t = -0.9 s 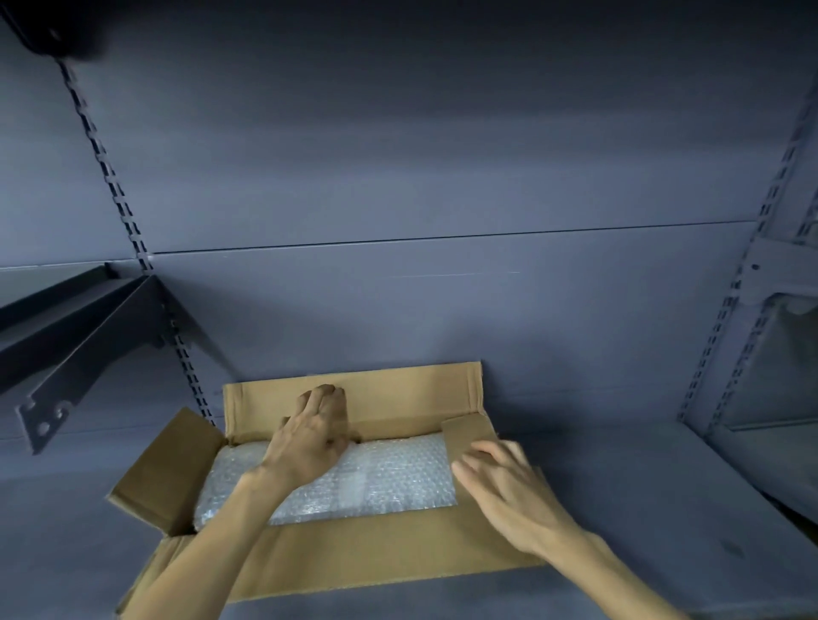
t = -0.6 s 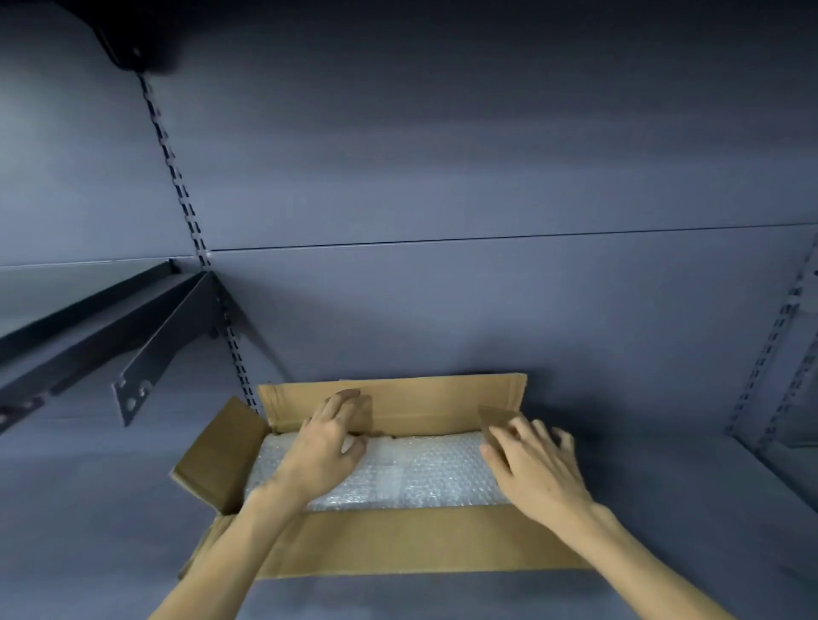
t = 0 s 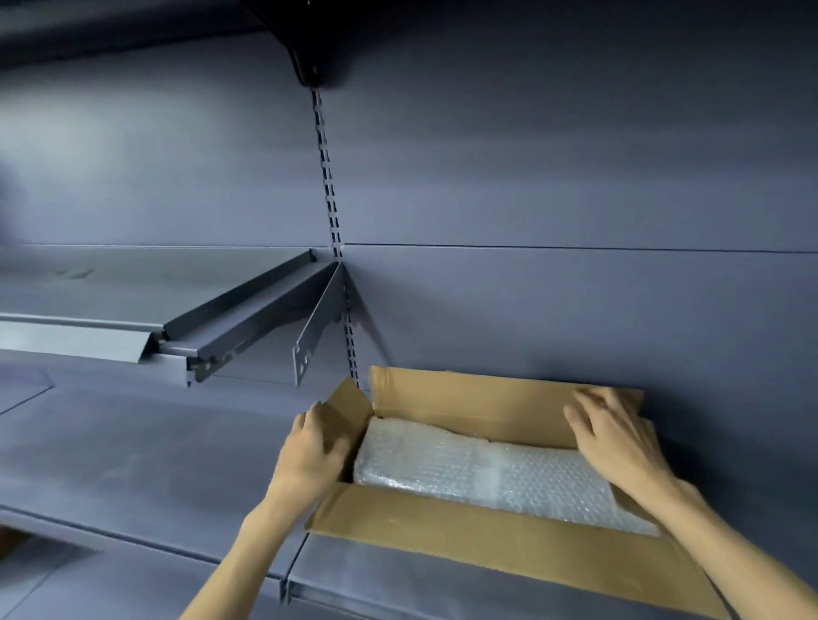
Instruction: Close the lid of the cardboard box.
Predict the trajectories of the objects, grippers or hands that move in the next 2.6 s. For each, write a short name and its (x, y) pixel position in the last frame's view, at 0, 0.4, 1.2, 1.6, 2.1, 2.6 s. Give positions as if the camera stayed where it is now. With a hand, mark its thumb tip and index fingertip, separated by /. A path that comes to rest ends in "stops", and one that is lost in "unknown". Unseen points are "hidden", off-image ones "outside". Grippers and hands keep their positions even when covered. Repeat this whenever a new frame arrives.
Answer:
left hand: (340, 436)/(320, 402) (395, 461)/(399, 442) (414, 553)/(412, 453) (424, 464)/(408, 427) (423, 434)/(401, 374) (410, 429)/(406, 427)
right hand: (571, 408)/(573, 403) (574, 407)/(573, 398) (605, 607)/(575, 489) (592, 491)/(597, 460) (569, 477)/(617, 379) (585, 473)/(580, 446)

